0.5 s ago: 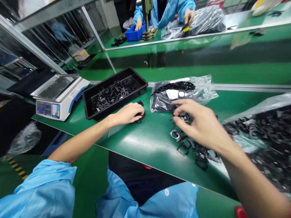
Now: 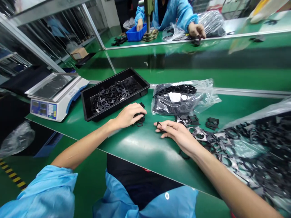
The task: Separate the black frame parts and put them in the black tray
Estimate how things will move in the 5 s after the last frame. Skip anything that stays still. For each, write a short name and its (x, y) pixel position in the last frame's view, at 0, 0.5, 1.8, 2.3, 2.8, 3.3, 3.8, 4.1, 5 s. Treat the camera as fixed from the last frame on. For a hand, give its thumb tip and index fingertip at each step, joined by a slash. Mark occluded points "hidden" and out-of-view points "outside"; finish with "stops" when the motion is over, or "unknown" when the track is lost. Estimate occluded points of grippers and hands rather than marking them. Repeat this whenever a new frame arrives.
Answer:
black plastic frame part: (160, 126) (169, 121) (168, 125) (169, 126) (170, 127) (170, 126) (166, 125) (166, 124) (168, 125)
black plastic ring insert: hidden (163, 113) (167, 123) (168, 125) (168, 127) hidden hidden hidden hidden
left hand: (143, 114)/(145, 114) (159, 116)/(161, 116) (164, 127)/(166, 125) (165, 129)/(168, 124) (164, 128)/(168, 123) (164, 129)/(169, 126) (163, 124)/(162, 124) (163, 123)/(161, 123) (161, 123)/(165, 122)
right hand: (159, 124)/(160, 128) (169, 123)/(164, 121) (169, 123)/(168, 130) (169, 122)/(168, 132) (170, 123)/(168, 132) (166, 127)/(167, 133) (168, 126)/(163, 125) (170, 126)/(162, 124) (171, 122)/(167, 128)

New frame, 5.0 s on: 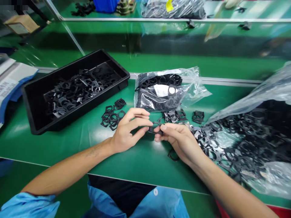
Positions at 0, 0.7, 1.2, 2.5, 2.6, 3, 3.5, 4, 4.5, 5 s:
black plastic frame part: (156, 128) (155, 128) (155, 131) (154, 128) (155, 129) (156, 132) (154, 128) (155, 128) (151, 124) (152, 128)
left hand: (147, 126)/(151, 124) (150, 129)/(151, 128) (151, 134)/(151, 135) (153, 126)/(150, 124) (153, 125)/(151, 125) (154, 135)/(151, 131) (154, 128)/(150, 126) (154, 130)/(149, 126) (152, 124)/(145, 121) (154, 129)/(148, 122)
right hand: (159, 125)/(154, 131) (161, 128)/(158, 129) (159, 127)/(156, 129) (156, 130)/(157, 131) (156, 130)/(158, 132) (157, 129)/(159, 133) (157, 126)/(158, 131) (158, 124)/(157, 127) (153, 132)/(152, 130) (155, 128)/(155, 131)

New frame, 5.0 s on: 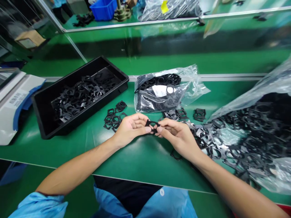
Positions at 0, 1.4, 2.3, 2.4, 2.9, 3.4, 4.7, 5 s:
black plastic frame part: (152, 127) (155, 130) (153, 127) (153, 129) (154, 128) (151, 129) (153, 119) hidden
left hand: (154, 128)/(148, 122) (154, 132)/(153, 128) (153, 125)/(150, 123) (153, 125)/(151, 123) (154, 125)/(151, 123) (146, 126)/(147, 127) (151, 119)/(153, 118) (82, 75)/(88, 76)
right hand: (155, 127)/(155, 130) (156, 125)/(158, 132) (154, 127)/(156, 126) (154, 128)/(155, 127) (155, 127)/(155, 125) (154, 131)/(150, 125) (155, 122)/(156, 121) (165, 116)/(165, 113)

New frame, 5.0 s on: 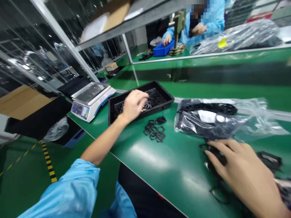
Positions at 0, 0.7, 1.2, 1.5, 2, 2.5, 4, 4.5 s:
black plastic frame part: hidden hidden hidden hidden (188, 156) (195, 152) (196, 149) (196, 149)
black plastic ring insert: hidden hidden (171, 123) (198, 148) (186, 136) (192, 150) hidden hidden
left hand: (146, 97)/(148, 98) (160, 126)/(161, 126) (171, 125)/(170, 126) (196, 143)/(197, 145) (186, 132)/(182, 134) (193, 145)/(191, 144) (190, 147)/(189, 144) (190, 146)/(189, 146)
right hand: (207, 146)/(207, 144) (206, 151)/(205, 155) (214, 152)/(206, 148) (208, 166)/(206, 165) (190, 159)/(186, 153) (194, 155)/(195, 149) (201, 152)/(203, 156) (201, 150)/(203, 157)

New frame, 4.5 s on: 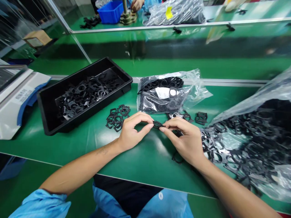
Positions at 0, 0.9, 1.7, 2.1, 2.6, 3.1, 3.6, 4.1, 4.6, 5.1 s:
left hand: (152, 124)/(151, 125) (152, 126)/(157, 124) (153, 124)/(154, 122) (153, 129)/(159, 127) (154, 129)/(159, 130) (154, 125)/(154, 123) (154, 122)/(152, 126) (157, 127)/(152, 125) stops
right hand: (161, 125)/(163, 130) (162, 124)/(167, 127) (164, 127)/(162, 126) (165, 127)/(161, 126) (165, 127)/(161, 128) (160, 127)/(163, 126) (161, 126)/(163, 124) (160, 126)/(163, 125) stops

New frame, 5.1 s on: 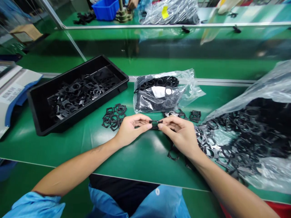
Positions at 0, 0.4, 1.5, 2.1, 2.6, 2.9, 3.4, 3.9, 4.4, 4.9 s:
left hand: (154, 124)/(151, 122) (154, 124)/(153, 123) (155, 126)/(150, 122) (151, 120)/(146, 117) (154, 127)/(149, 121) (154, 127)/(150, 121) (153, 123)/(150, 120) (154, 127)/(152, 124) (154, 126)/(152, 123) (154, 123)/(150, 121)
right hand: (155, 123)/(160, 124) (158, 124)/(162, 126) (156, 122)/(159, 122) (151, 129)/(152, 124) (154, 124)/(155, 125) (156, 123)/(155, 128) (156, 122)/(155, 129) (156, 123)/(155, 128) (156, 122)/(156, 128) (156, 123)/(155, 126)

